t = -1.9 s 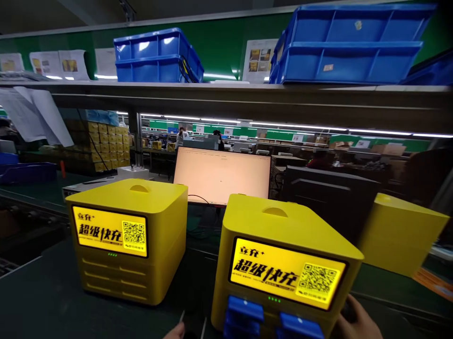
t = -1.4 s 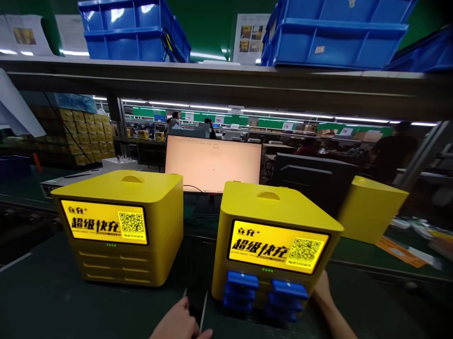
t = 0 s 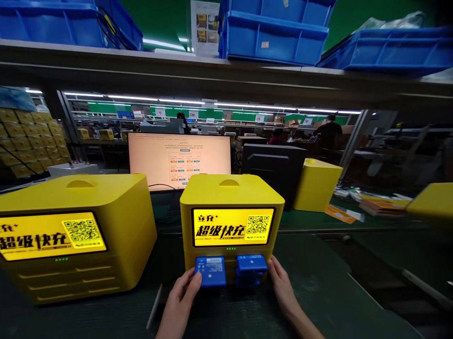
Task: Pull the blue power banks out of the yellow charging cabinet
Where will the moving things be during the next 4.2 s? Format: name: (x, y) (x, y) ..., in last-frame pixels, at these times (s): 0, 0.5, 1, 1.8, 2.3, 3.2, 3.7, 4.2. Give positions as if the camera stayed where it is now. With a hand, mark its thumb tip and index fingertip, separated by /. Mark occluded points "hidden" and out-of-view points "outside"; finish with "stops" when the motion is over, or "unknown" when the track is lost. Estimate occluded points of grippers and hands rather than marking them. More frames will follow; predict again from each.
blue power bank: hidden hidden hidden (212, 295) (212, 294) (98, 329) outside (29, 300)
left hand: (200, 274)/(200, 270) (198, 274)/(202, 268) (197, 273)/(204, 273) (203, 283)/(207, 277) (205, 282)/(206, 276) unknown
right hand: (268, 259)/(261, 250) (269, 261)/(262, 251) (269, 260)/(262, 251) (269, 262)/(262, 253) (269, 262)/(262, 255) (273, 271)/(269, 264) unknown

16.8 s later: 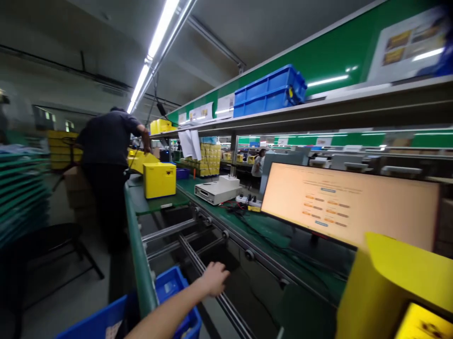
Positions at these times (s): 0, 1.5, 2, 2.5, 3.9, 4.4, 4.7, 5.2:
yellow charging cabinet: (396, 297) (396, 297) (396, 297) (396, 297) (396, 297) (396, 297) (396, 297) outside
yellow charging cabinet: (160, 179) (176, 195) (214, 223) (219, 237) (221, 244) (235, 230) (242, 222) (242, 222)
dark green conveyor pallet: (157, 200) (172, 222) (213, 270) stops
left hand: (223, 288)/(229, 276) (165, 251)/(164, 249) (203, 232)/(209, 217) (233, 195)/(234, 192) (238, 198)/(237, 195) unknown

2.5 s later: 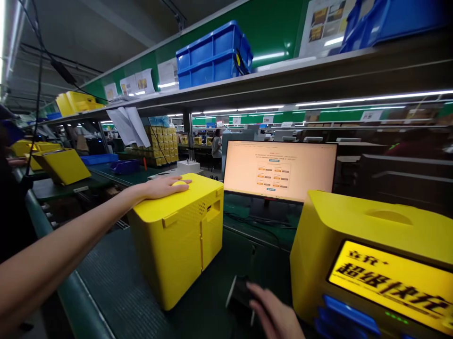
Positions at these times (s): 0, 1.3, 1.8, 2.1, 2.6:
yellow charging cabinet: (379, 268) (379, 268) (379, 268) (379, 268) (414, 278)
yellow charging cabinet: (178, 235) (183, 242) (196, 222) (203, 211) (203, 211)
right hand: (255, 306)/(244, 285) (210, 233)/(202, 227) (253, 261)/(242, 240) outside outside

